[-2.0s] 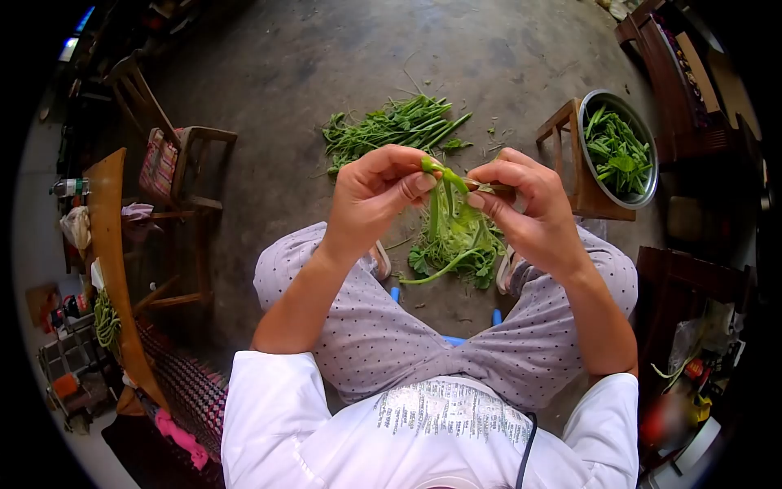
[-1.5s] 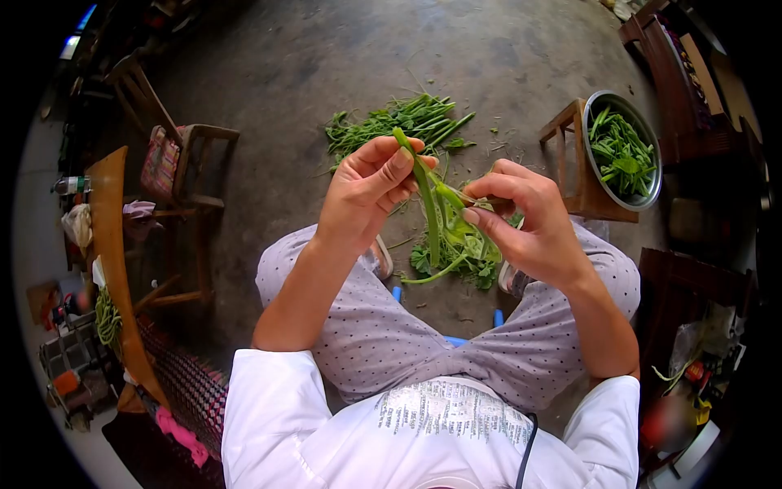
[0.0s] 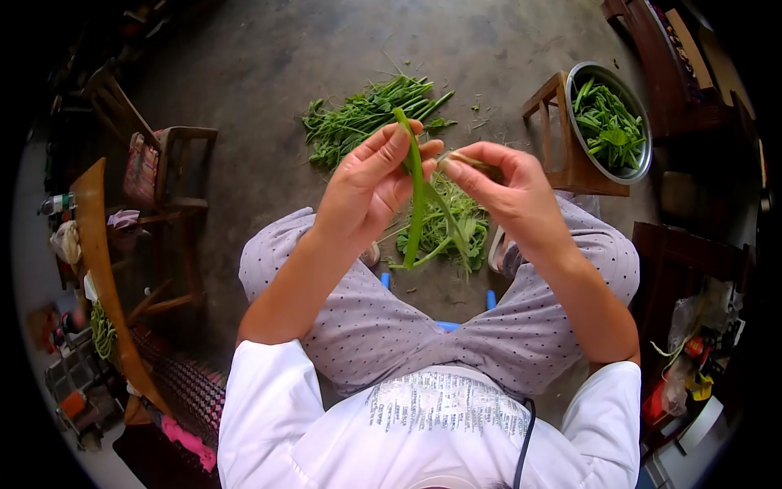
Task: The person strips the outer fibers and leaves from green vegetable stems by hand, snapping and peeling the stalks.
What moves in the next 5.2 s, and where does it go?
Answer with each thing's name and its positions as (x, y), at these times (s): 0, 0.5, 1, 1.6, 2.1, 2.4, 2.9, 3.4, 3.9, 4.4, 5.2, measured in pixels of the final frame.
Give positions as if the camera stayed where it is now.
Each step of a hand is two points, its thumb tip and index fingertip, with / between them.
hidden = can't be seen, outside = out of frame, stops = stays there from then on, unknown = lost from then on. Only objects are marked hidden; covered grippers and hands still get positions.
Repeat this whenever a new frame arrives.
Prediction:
leafy green vine shoot: (435, 198) (378, 178) (373, 179) (386, 183) (408, 194) (393, 181) (416, 167) (474, 131) (505, 174) (477, 162) (373, 150)
leafless green stalk piece: (417, 186) (396, 159) (388, 158) (411, 188) (424, 213) (414, 196) (435, 156) hidden hidden hidden hidden
wad of pale stringy fibers: (462, 159) (467, 193) (466, 187) (452, 185) (563, 64) (534, 119) (488, 218) (584, 160) (545, 145) (504, 145) (477, 157)
left hand: (396, 135)/(420, 127) (354, 116)/(371, 110) (353, 116)/(365, 110) (387, 135)/(399, 130) (409, 156)/(421, 155) (392, 147)/(411, 143) (401, 113)/(413, 108) (494, 147)/(485, 85) (511, 189)/(504, 113) (471, 155)/(475, 136) (329, 119)/(341, 109)
right hand: (451, 166)/(448, 168) (446, 220)/(445, 202) (446, 224)/(436, 207) (443, 206)/(443, 188) (595, 61)/(566, 40) (582, 105)/(563, 103) (461, 224)/(451, 225) (601, 142)/(586, 131) (524, 179)/(528, 171) (505, 163)/(508, 153) (489, 156)/(488, 161)

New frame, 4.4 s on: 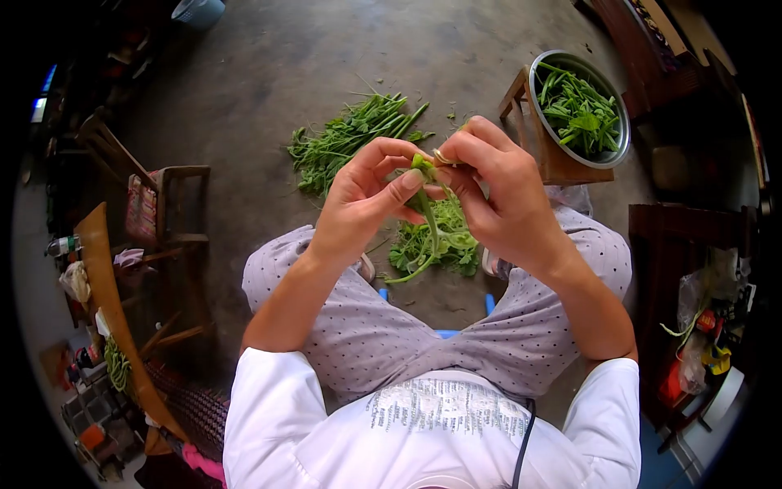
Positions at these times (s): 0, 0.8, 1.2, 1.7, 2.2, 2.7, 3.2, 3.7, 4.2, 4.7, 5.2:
leafy green vine shoot: (423, 177) (328, 181) (304, 183) (327, 190) (361, 165) (362, 166) (366, 167) (365, 161) (360, 159) (367, 157) (376, 159)
wad of pale stringy fibers: (447, 156) (416, 173) (418, 179) (419, 185) (421, 191) (430, 182) (424, 188) hidden hidden hidden hidden
left hand: (415, 172)/(421, 152) (291, 158)/(301, 147) (260, 158)/(269, 144) (275, 157)/(289, 142) (354, 188)/(355, 175) (358, 181)/(370, 171) (363, 182)/(370, 176) (368, 182)/(376, 175) (363, 176)/(378, 165) (367, 180)/(378, 168) (378, 186)/(383, 169)
right hand: (452, 173)/(451, 164) (424, 171)/(430, 175) (489, 142)/(496, 132) (365, 226)/(364, 215) (381, 203)/(387, 196) (389, 189)/(391, 185) (392, 191)/(392, 184) (391, 191)/(399, 183) (399, 176)/(399, 167) (396, 187)/(398, 179) (405, 170)/(409, 159)

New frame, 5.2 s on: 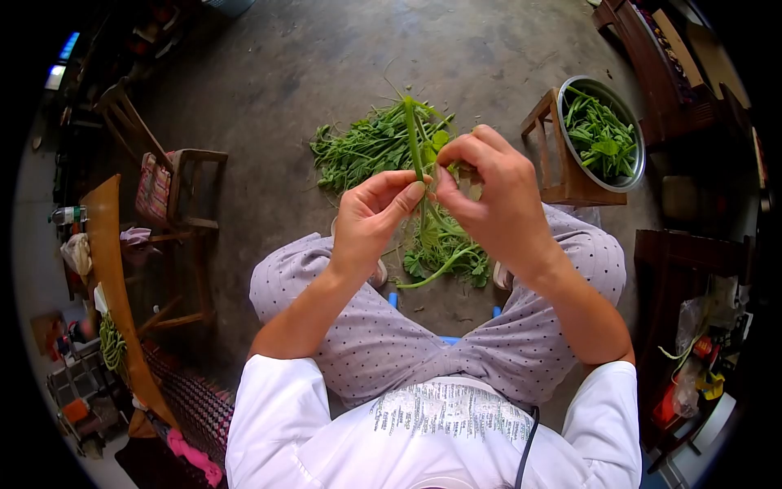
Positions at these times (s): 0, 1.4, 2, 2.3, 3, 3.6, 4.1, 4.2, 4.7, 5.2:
leafy green vine shoot: (418, 161) (402, 173) (398, 169) (398, 166) (403, 163) (422, 180) (411, 184) (402, 179) (411, 181) (414, 188)
wad of pale stringy fibers: hidden hidden hidden hidden (451, 182) (507, 111) (532, 107) (498, 159) (477, 161) (465, 160)
left hand: (416, 188)/(419, 173) (394, 194)/(408, 184) (395, 187)/(404, 174) (395, 184)/(403, 173) (401, 184)/(401, 172) (403, 202)/(414, 203) (393, 214)/(406, 210) (387, 209)/(399, 204) (408, 215)/(416, 205) (415, 227)/(426, 219)
right hand: (446, 175)/(451, 165) (420, 205)/(424, 196) (418, 194)/(419, 185) (418, 190)/(418, 182) (428, 179)/(437, 172) (528, 94)/(507, 94) (569, 87)/(547, 86) (514, 132)/(495, 138) (439, 152)/(447, 126) (426, 151)/(425, 140)

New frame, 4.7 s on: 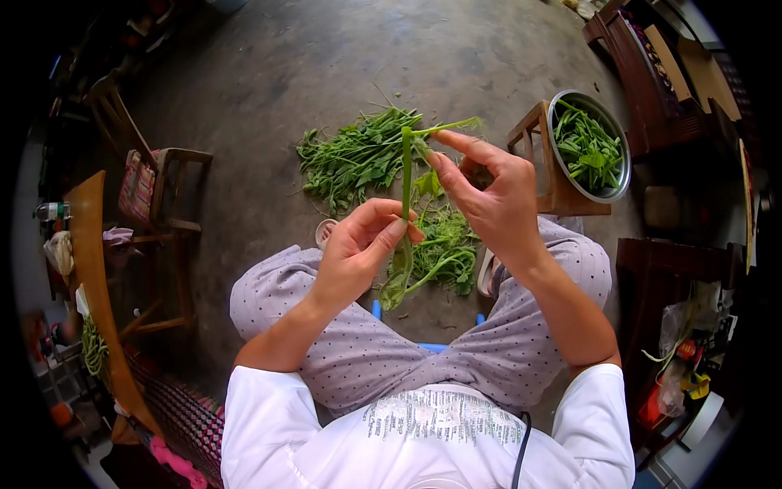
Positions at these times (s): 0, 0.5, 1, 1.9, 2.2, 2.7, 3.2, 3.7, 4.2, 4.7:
leafy green vine shoot: (407, 189) (410, 197) (413, 200) (346, 171) (369, 179) (405, 207) (414, 206) (409, 205) (338, 178) (325, 171)
tender leafy shoot tip: hidden hidden hidden hidden hidden hidden hidden hidden (454, 258) (461, 234)
left hand: (402, 224)/(410, 214) (409, 236)/(420, 228) (411, 240)/(422, 234) (343, 188)/(354, 178) (372, 194)/(382, 182) (379, 201)/(392, 180) (399, 211)/(395, 196) (384, 187)/(394, 170) (295, 151)/(307, 142) (287, 158)/(291, 139)
right hand: (437, 162)/(444, 136) (424, 161)/(422, 149) (424, 160)/(428, 156) (462, 245)/(440, 232) (418, 217)/(423, 210) (427, 229)/(429, 219) (427, 226)/(429, 216) (430, 225)/(434, 217) (440, 242)/(444, 234) (456, 222)/(461, 218)

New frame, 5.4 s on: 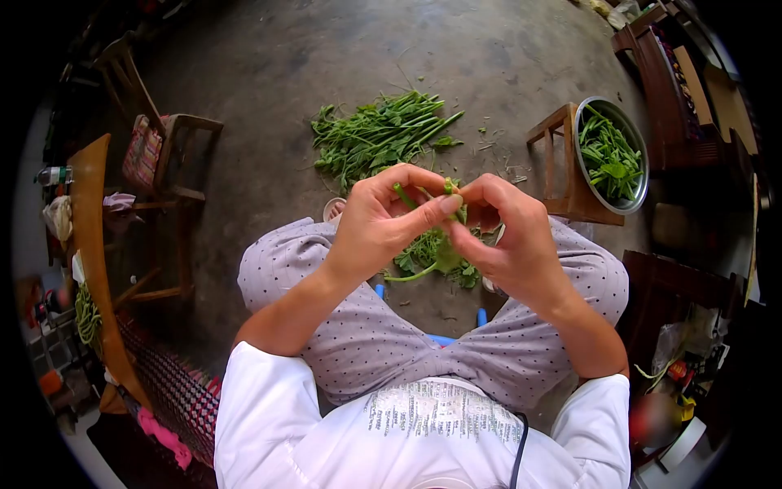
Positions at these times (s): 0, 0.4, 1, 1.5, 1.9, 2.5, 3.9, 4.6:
leafy green vine shoot: (407, 199) (409, 208) (409, 201) (392, 195) (343, 161) (371, 174) (398, 189) (412, 188)
tender leafy shoot tip: (450, 220) (458, 204) (450, 219) (439, 214) (382, 156) (420, 183) (444, 200) (449, 192)
left hand: (450, 206)/(446, 185) (446, 213)/(450, 199) (437, 199)/(450, 190) (425, 191)/(442, 182) (344, 135)/(361, 124) (393, 162)/(406, 149) (439, 196)/(443, 173) (443, 204)/(453, 161)
right hand: (459, 224)/(471, 210) (465, 216)/(464, 183) (467, 196)/(470, 188) (468, 221)/(470, 214) (507, 240)/(510, 236) (445, 195)/(438, 185) (448, 196)/(449, 198) (463, 192)/(473, 193)

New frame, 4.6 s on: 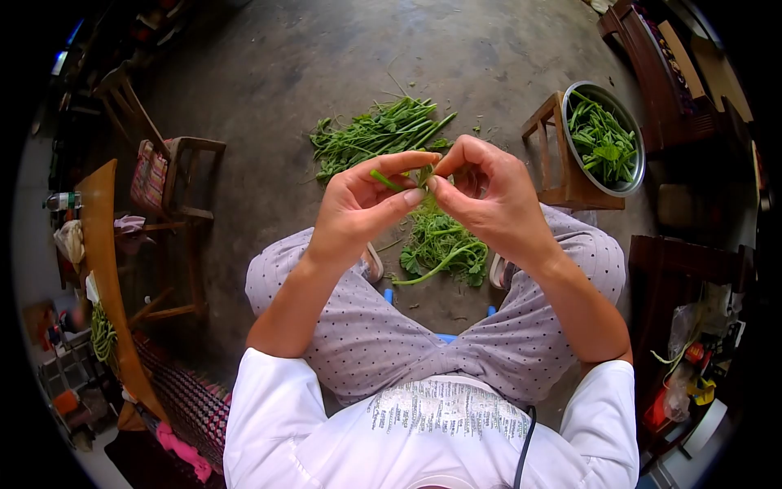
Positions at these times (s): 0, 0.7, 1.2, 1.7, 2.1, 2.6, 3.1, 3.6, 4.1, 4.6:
leafy green vine shoot: (389, 183) (389, 191) (395, 178) (384, 189) (397, 196) (398, 200) (398, 200) (383, 206) (391, 202) (406, 198)
tender leafy shoot tip: (424, 183) (434, 199) (419, 181) (411, 169) (424, 157) (425, 160) (429, 160) (413, 173) (422, 164) (494, 152)
left hand: (418, 196)/(425, 154) (413, 210)/(427, 155) (396, 173)/(404, 143) (381, 159)/(389, 151) (396, 171)/(405, 159) (402, 178)/(408, 164) (387, 168)/(399, 158) (358, 164)/(373, 154) (369, 157)/(383, 147) (392, 151)/(409, 138)
right hand: (437, 182)/(448, 183) (487, 121)/(490, 129) (430, 183)/(431, 164) (441, 185)/(440, 173) (429, 181)/(430, 159) (428, 183)/(432, 170) (453, 166)/(454, 160) (500, 199)/(492, 174) (471, 200)/(460, 167) (499, 184)/(494, 176)

